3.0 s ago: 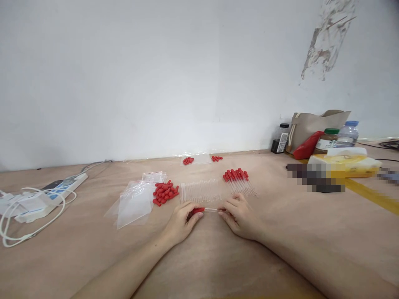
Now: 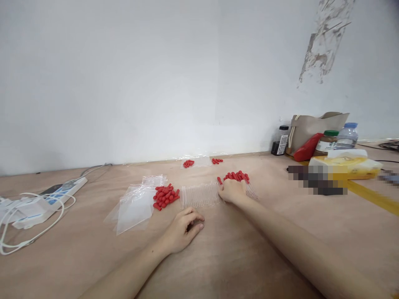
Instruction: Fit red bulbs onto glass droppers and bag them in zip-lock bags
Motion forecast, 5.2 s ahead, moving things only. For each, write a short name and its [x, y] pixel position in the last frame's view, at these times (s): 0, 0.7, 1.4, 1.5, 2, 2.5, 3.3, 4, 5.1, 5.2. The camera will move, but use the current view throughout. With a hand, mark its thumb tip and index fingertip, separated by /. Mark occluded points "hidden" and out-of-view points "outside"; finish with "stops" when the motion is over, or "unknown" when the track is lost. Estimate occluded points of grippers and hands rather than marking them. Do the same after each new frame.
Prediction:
red rubber bulb: hidden hidden hidden hidden [156, 203] [202, 211] [200, 211] [202, 221] [223, 179] [223, 180]
clear glass dropper tube: hidden [227, 195] [228, 196] [228, 197] [226, 196] [216, 205] [213, 211] [213, 218] [228, 187] [227, 187]
left hand: [202, 224]/[207, 223] [186, 202]/[183, 209] [160, 192]/[157, 195] [158, 202]/[156, 203] [158, 205]/[159, 209] [203, 212]/[208, 206] [204, 212]/[206, 212] [208, 221]/[208, 223] [198, 217]/[202, 203] [198, 216]/[203, 205]
right hand: [223, 188]/[224, 190] [231, 197]/[228, 197] [235, 200]/[230, 201] [234, 200]/[230, 201] [234, 200]/[230, 202] [228, 209]/[219, 205] [221, 212]/[213, 211] [218, 215]/[219, 222] [227, 184]/[231, 190] [227, 186]/[231, 190]

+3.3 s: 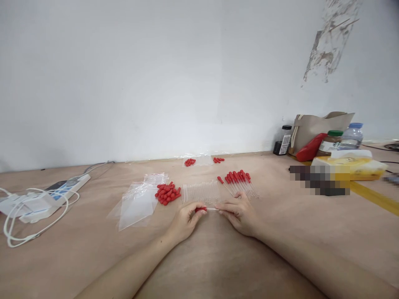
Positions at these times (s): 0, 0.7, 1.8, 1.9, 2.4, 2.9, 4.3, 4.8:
red rubber bulb: [201, 209] [203, 219] [224, 178] stops
clear glass dropper tube: [214, 209] [214, 216] [229, 186] [229, 186] hidden hidden [231, 190] [231, 190]
red rubber bulb: hidden hidden hidden hidden hidden hidden [179, 178] [200, 210]
clear glass dropper tube: hidden hidden hidden hidden hidden [217, 193] [238, 190] [217, 206]
left hand: [205, 211]/[207, 210] [209, 219]/[209, 221] [200, 215]/[204, 201] [200, 214]/[205, 203] [200, 215]/[206, 209] [198, 209]/[197, 212] [181, 173]/[178, 179] [201, 213]/[205, 211]
right hand: [222, 210]/[214, 209] [219, 213]/[220, 221] [228, 183]/[232, 189] [228, 184]/[232, 189] [225, 186]/[234, 191] [220, 190]/[221, 187] [239, 198]/[242, 202] [226, 209]/[220, 209]

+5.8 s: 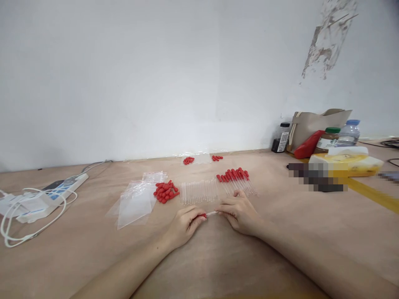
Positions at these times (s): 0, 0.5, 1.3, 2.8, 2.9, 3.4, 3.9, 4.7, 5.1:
red rubber bulb: [203, 216] [202, 218] [222, 173] hidden hidden hidden hidden hidden hidden
clear glass dropper tube: [213, 213] [212, 216] [228, 184] hidden hidden hidden hidden hidden hidden
clear glass dropper tube: hidden hidden hidden [212, 191] [213, 191] [229, 191] [214, 208] [213, 216] [212, 217]
left hand: [204, 216]/[208, 218] [206, 219]/[208, 220] [197, 214]/[200, 202] [178, 184]/[175, 183] [180, 182]/[176, 181] [201, 217]/[203, 214] [203, 209]/[205, 211] [206, 219]/[209, 220] [208, 221]/[210, 222]
right hand: [224, 210]/[217, 215] [219, 215]/[218, 220] [228, 182]/[231, 189] [215, 186]/[217, 185] [215, 185]/[216, 184] [230, 193]/[226, 192] [224, 211]/[217, 210] [222, 215]/[218, 219] [218, 216]/[216, 222]

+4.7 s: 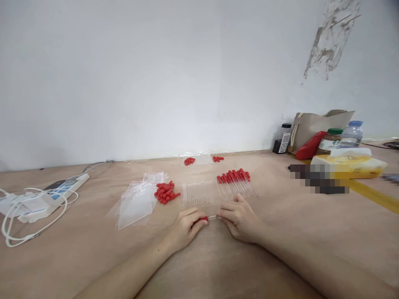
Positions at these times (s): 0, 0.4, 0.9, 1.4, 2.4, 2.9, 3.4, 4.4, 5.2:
red rubber bulb: [204, 218] [203, 221] [197, 217] [226, 171] hidden hidden hidden hidden hidden
clear glass dropper tube: [214, 217] [213, 219] [207, 218] [230, 182] hidden hidden hidden hidden hidden
red rubber bulb: hidden hidden hidden hidden hidden [159, 184] [171, 190] [201, 207] [204, 212]
clear glass dropper tube: hidden hidden hidden hidden [215, 188] [219, 182] [235, 194] [214, 200] [213, 209]
left hand: [207, 220]/[209, 221] [208, 222]/[211, 223] [201, 218]/[203, 215] [198, 220]/[201, 211] [195, 210]/[196, 212] [166, 182]/[163, 183] unknown
right hand: [223, 216]/[219, 220] [219, 217]/[217, 223] [215, 220]/[216, 225] [231, 178]/[234, 185] [219, 183]/[221, 185] [221, 183]/[225, 187] [239, 196]/[242, 201] [221, 204]/[217, 205] [220, 208]/[215, 211]

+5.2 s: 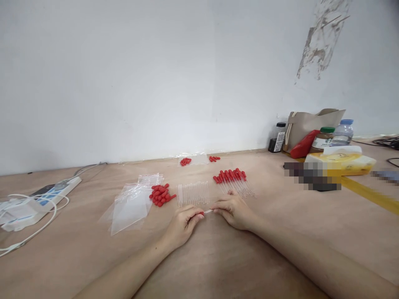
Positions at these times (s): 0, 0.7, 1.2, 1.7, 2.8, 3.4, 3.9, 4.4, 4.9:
red rubber bulb: [200, 214] [199, 219] [211, 188] [217, 175] hidden hidden hidden hidden hidden
clear glass dropper tube: [209, 211] [209, 217] [220, 198] [221, 183] hidden hidden hidden hidden hidden
red rubber bulb: hidden hidden hidden hidden hidden [160, 182] [167, 188] [192, 200] [197, 210]
clear glass dropper tube: hidden hidden hidden hidden [208, 192] [209, 189] [237, 203] [227, 196] [212, 207]
left hand: [203, 214]/[206, 218] [204, 219]/[208, 220] [198, 216]/[199, 198] [197, 218]/[201, 206] [198, 217]/[201, 214] [166, 181]/[164, 182] [171, 172]/[168, 171] [190, 197]/[194, 197] [199, 211]/[201, 204]
right hand: [216, 210]/[211, 213] [213, 215]/[211, 221] [224, 200]/[224, 206] [220, 181]/[225, 187] [209, 189]/[211, 188] [208, 185]/[211, 187] [235, 194]/[238, 200] [229, 200]/[222, 196] [220, 211]/[217, 211]

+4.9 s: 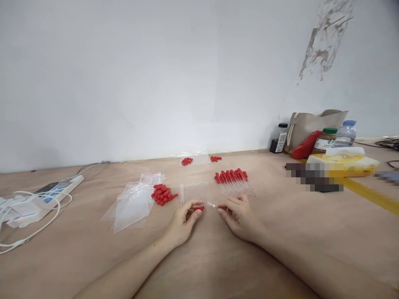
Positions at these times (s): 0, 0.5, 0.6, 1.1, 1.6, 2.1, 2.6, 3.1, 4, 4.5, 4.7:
red rubber bulb: [199, 208] [198, 211] [199, 212] [202, 223] [202, 227] [205, 219] [214, 177] stops
clear glass dropper tube: [214, 206] [210, 212] [210, 213] [213, 219] [213, 223] [217, 223] [217, 184] hidden hidden [219, 189] [219, 189]
clear glass dropper tube: hidden hidden hidden hidden hidden hidden hidden hidden [208, 191] [239, 204] [239, 194]
left hand: [201, 210]/[203, 203] [204, 214]/[206, 214] [203, 213]/[206, 215] [208, 224]/[209, 227] [209, 227]/[210, 232] [203, 222]/[210, 210] [201, 221]/[205, 215] [201, 221]/[204, 220] [175, 196]/[176, 195] [176, 191]/[175, 196] [175, 190]/[175, 194]
right hand: [222, 210]/[219, 210] [218, 214]/[213, 215] [218, 215]/[212, 215] [221, 218]/[217, 221] [218, 221]/[220, 228] [224, 223]/[227, 230] [217, 182]/[219, 188] [215, 182]/[221, 187] [208, 186]/[211, 188] [236, 195]/[240, 202] [236, 195]/[236, 198]

